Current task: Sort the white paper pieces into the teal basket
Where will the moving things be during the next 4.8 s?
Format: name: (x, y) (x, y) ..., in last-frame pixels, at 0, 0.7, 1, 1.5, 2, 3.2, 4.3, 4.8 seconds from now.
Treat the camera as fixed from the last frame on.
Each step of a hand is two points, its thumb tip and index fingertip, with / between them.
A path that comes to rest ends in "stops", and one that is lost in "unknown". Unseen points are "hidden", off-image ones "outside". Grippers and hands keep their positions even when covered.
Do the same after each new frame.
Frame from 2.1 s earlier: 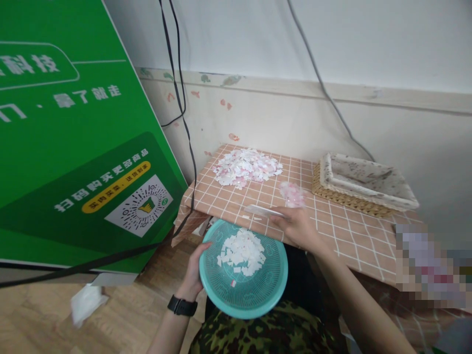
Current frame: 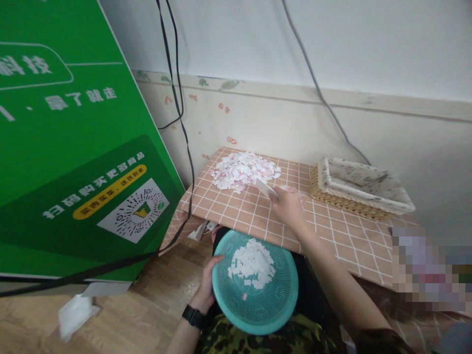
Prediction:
white scraper card: (266, 190) (256, 196) (255, 195) (254, 196) (220, 216) (306, 191) (260, 189) (267, 186)
right hand: (274, 194)/(273, 197) (265, 200)/(260, 198) (264, 199)/(258, 195) (263, 200)/(256, 197) (235, 232)/(222, 220) (312, 198)/(308, 192) (267, 190)/(260, 188) (274, 188)/(271, 188)

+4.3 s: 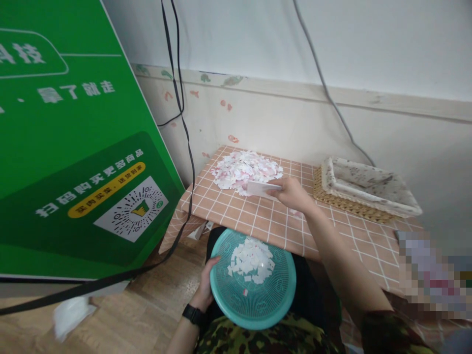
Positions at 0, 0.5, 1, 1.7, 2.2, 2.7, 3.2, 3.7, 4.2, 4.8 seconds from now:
white scraper card: (263, 190) (270, 187) (270, 185) (270, 190) (267, 195) (264, 192) (264, 192) (263, 191) (263, 192) (273, 190)
right hand: (270, 191)/(263, 188) (278, 188)/(274, 188) (278, 188)/(275, 189) (278, 193)/(274, 191) (275, 198)/(269, 195) (271, 194)/(266, 192) (271, 193)/(266, 192) (271, 193)/(264, 190) (272, 193)/(265, 190) (279, 191)/(275, 189)

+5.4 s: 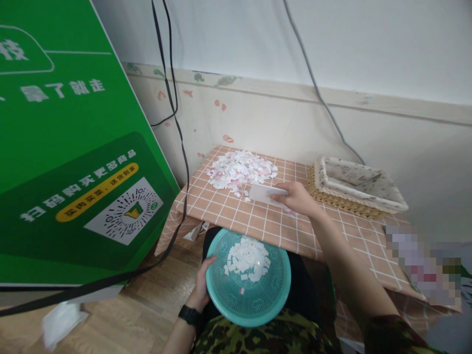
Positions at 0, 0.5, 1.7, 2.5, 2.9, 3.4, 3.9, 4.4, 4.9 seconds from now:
teal plastic basket: (248, 277) (248, 277) (248, 277) (248, 278) (248, 277) (246, 277) (236, 276) stops
white scraper card: (266, 195) (267, 189) (259, 186) (263, 192) (258, 195) (259, 207) (257, 212) (253, 230) (259, 197)
small bunch of white paper pieces: (247, 200) (247, 200) (247, 200) (247, 200) (246, 200) (246, 207) (241, 212) (235, 229) (230, 282)
left hand: (217, 257)/(222, 258) (216, 257)/(221, 258) (216, 257)/(221, 258) (216, 257)/(222, 258) (217, 258)/(222, 258) (214, 257)/(219, 259) (203, 254)/(207, 255) (202, 254)/(209, 254) (204, 256)/(211, 254)
right hand: (274, 196)/(270, 196) (274, 191)/(270, 189) (264, 183)/(253, 171) (270, 192)/(262, 178) (266, 198)/(260, 191) (270, 213)/(260, 205) (262, 217)/(256, 211) (260, 234)/(250, 228) (264, 199)/(262, 201)

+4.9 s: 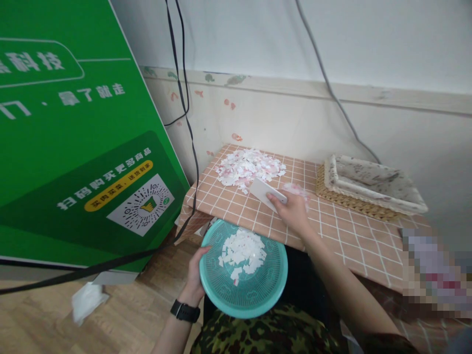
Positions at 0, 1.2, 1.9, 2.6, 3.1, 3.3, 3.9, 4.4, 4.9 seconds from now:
white scraper card: (266, 194) (263, 188) (260, 191) (264, 187) (259, 187) (266, 186) (264, 187) (261, 186) (258, 189)
right hand: (271, 196)/(269, 198) (266, 182)/(269, 187) (264, 187)/(268, 193) (266, 182)/(269, 188) (264, 183)/(267, 189) (267, 181)/(269, 185) (267, 182)/(269, 186) (264, 182)/(268, 189) (260, 184)/(265, 190)

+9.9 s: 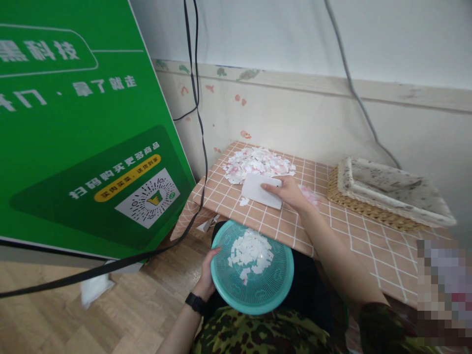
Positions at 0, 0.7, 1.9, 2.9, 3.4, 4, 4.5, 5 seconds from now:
teal plastic basket: (252, 267) (234, 262) (232, 259) (230, 260) (243, 272) (257, 277) stops
white scraper card: (262, 191) (261, 200) (251, 211) (236, 197) (266, 190) (289, 190) (266, 177) (265, 174)
small bunch of white paper pieces: (244, 202) (244, 202) (237, 210) hidden hidden hidden hidden hidden
left hand: (220, 249)/(226, 251) (203, 241)/(209, 239) (200, 240)/(205, 237) (201, 240)/(206, 239) (213, 247)/(217, 247) (227, 251)/(232, 252) stops
right hand: (266, 185)/(269, 190) (266, 206)/(260, 204) (258, 215)/(249, 210) (242, 213)/(237, 200) (272, 203)/(268, 192) (296, 191)/(292, 195) (271, 179)/(266, 177) (270, 175)/(269, 175)

